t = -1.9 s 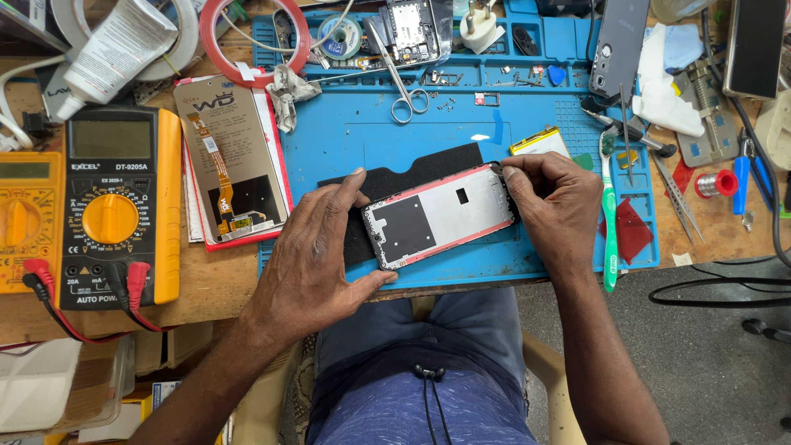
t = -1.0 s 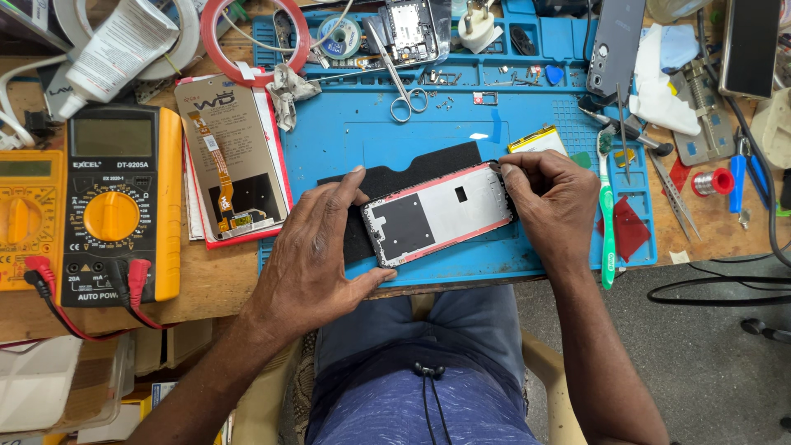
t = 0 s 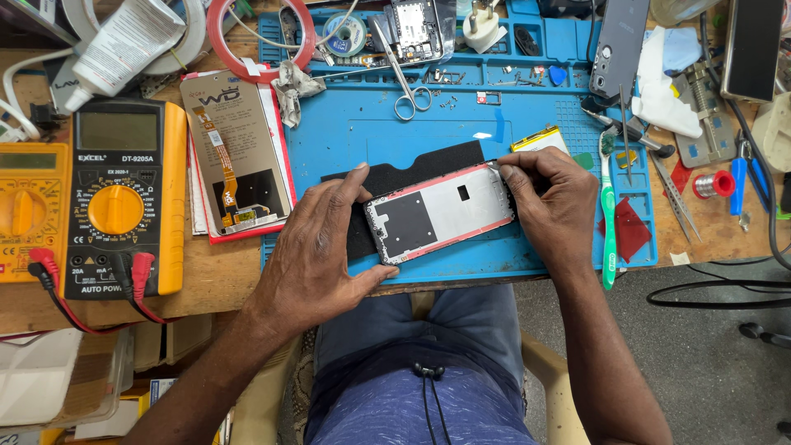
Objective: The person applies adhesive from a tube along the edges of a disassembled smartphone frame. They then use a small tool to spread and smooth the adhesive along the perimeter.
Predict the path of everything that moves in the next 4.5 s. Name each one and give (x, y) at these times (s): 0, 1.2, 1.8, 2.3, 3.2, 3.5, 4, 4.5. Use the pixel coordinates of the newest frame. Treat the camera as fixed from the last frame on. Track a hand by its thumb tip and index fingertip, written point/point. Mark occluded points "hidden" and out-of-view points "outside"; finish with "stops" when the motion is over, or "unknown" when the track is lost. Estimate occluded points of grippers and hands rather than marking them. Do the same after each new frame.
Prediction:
small metal tweezers: (498, 163) hidden hidden hidden hidden hidden (544, 168) (544, 168)
thin red tape liner strip: (431, 183) (429, 186) (427, 187) (428, 187) (424, 193) (413, 202) (568, 228) hidden
right hand: (505, 169)/(504, 162) (490, 168)/(496, 169) (493, 170)/(501, 168) (494, 168)/(501, 172) (496, 174)/(502, 183) (495, 178)/(497, 179) (638, 234)/(644, 244) (612, 346)/(631, 322)

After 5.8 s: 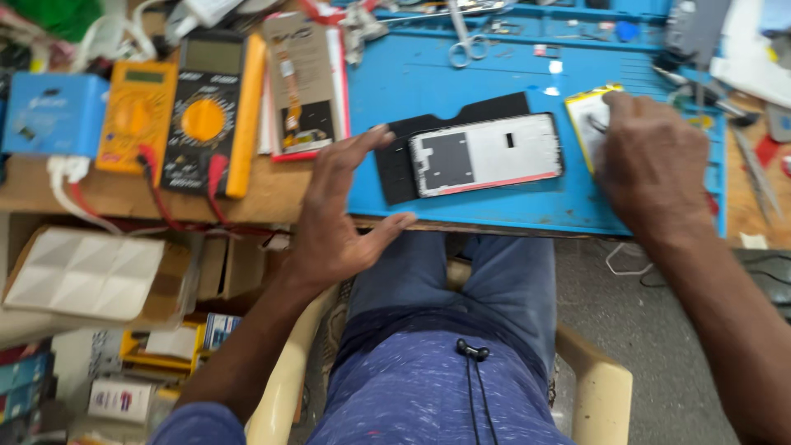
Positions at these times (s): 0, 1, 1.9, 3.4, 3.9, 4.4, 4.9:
small metal tweezers: (598, 125) (641, 169) (563, 167) (557, 166) stops
left hand: (409, 221)/(378, 130) (417, 198)/(403, 79) (421, 200)/(407, 86) (419, 201)/(409, 94) stops
right hand: (616, 132)/(614, 107) (626, 173)/(643, 162) (568, 167)/(572, 148) (561, 167)/(566, 147) stops

